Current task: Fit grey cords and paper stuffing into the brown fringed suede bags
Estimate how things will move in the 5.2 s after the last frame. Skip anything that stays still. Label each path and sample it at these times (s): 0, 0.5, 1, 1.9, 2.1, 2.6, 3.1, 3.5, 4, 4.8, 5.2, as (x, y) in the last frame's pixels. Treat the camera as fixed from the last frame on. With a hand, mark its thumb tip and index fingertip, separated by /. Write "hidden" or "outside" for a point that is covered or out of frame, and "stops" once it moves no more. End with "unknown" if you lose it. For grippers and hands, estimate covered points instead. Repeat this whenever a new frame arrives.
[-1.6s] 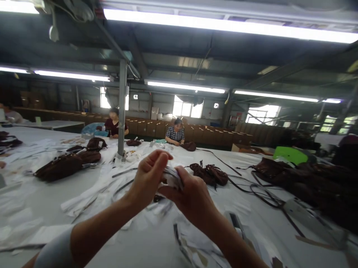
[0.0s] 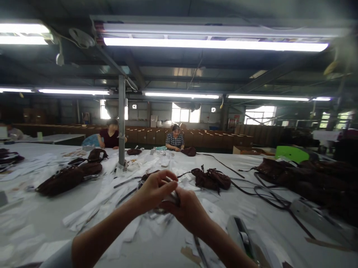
grey coiled cord: (171, 197) (172, 195) (175, 205) (174, 227) (174, 221) (173, 219) (176, 232) (177, 231) (178, 233) (183, 259) (171, 252)
left hand: (176, 184)/(176, 184) (184, 189)/(180, 186) (186, 195)/(184, 194) (181, 208)/(180, 200) (181, 209)/(179, 204) (184, 216)/(184, 209) (188, 230)/(187, 220) (179, 205)/(180, 206) (173, 206)/(171, 212) (183, 225)/(179, 228) (171, 224)/(167, 224)
right hand: (160, 206)/(163, 196) (166, 205)/(171, 204) (171, 217)/(175, 208) (175, 227)/(178, 227) (170, 227)/(174, 221) (175, 227)/(176, 216) (179, 235)/(182, 232) (178, 230)/(181, 233) (179, 233)/(181, 236) (181, 252)/(190, 257) (202, 261)/(196, 264)

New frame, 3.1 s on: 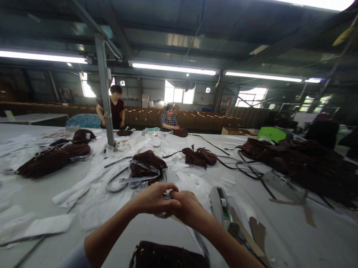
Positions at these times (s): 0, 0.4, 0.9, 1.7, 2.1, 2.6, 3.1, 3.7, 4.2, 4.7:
grey coiled cord: (166, 204) (166, 203) (168, 204) (172, 223) (162, 218) (163, 218) (169, 237) (168, 239) (165, 241) (154, 239)
left hand: (177, 202)/(176, 194) (169, 181)/(171, 181) (163, 182)/(162, 187) (172, 197)/(169, 199) (162, 196)/(158, 196) (164, 196)/(160, 197) (169, 225)/(169, 233) (170, 228)/(168, 242) (163, 230)/(160, 241) (150, 225)/(147, 239)
right hand: (169, 205)/(172, 203) (167, 202)/(170, 204) (168, 204)/(171, 206) (170, 218)/(178, 221) (188, 223)/(183, 224) (166, 209)/(164, 210) unknown

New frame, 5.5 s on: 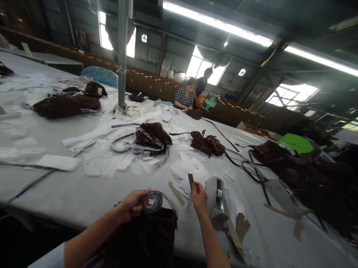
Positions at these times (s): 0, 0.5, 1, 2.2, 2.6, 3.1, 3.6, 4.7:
grey coiled cord: (153, 201) (154, 199) (156, 201) (157, 205) (156, 209) (154, 211) (153, 215) (152, 209)
brown and white paper strip: (191, 182) (197, 182) (158, 213) (154, 203) (155, 201) (153, 204) (153, 208) (151, 206)
left hand: (151, 188)/(147, 200) (151, 186)/(149, 198) (156, 188)/(153, 198) (153, 196)/(150, 202) (157, 206)/(154, 209) (155, 203)/(152, 210) (155, 199)/(153, 210) (153, 208)/(153, 208)
right hand: (193, 183)/(192, 183) (195, 182)/(194, 182) (158, 214)/(158, 223) (154, 220)/(159, 208) (162, 209)/(160, 206) (158, 212)/(157, 203) (152, 215)/(153, 209) (156, 206)/(152, 208)

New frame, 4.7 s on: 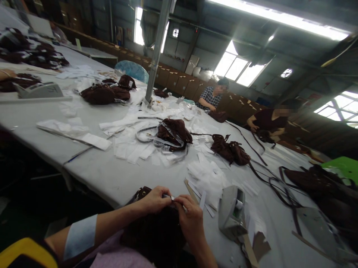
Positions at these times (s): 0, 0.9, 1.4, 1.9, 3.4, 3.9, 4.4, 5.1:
grey coiled cord: (172, 202) (175, 209) (174, 207) (173, 204) (181, 206) (176, 204) (171, 201) (179, 193)
brown and white paper strip: (172, 199) (174, 203) (174, 202) (175, 200) (181, 204) hidden hidden hidden
left hand: (173, 200)/(172, 201) (176, 202)/(172, 203) (175, 202)/(173, 203) (176, 202)/(173, 200) (181, 199)/(176, 203) unknown
right hand: (177, 200)/(173, 200) (258, 229)/(248, 231) unknown

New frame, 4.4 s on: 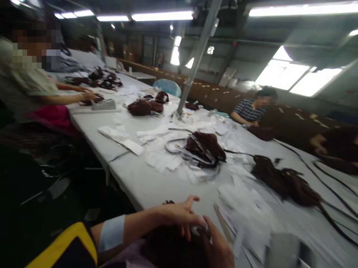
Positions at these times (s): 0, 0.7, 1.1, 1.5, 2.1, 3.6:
grey coiled cord: (197, 232) (208, 224) stops
brown fringed suede bag: (172, 244) (175, 253) (175, 250) (178, 255) stops
short grey strap with buckle: hidden (147, 217) (140, 180) (209, 210) (204, 197) (211, 210)
left hand: (206, 227)/(202, 204) (145, 210)/(143, 217) (146, 195)/(145, 191) (191, 209)/(193, 202) (182, 209)/(184, 210) (194, 204)/(197, 193)
right hand: (204, 234)/(203, 220) (185, 228)/(186, 215) (192, 226)/(194, 215) (210, 208)/(208, 211) (194, 199)/(205, 192) (232, 207)/(227, 214)

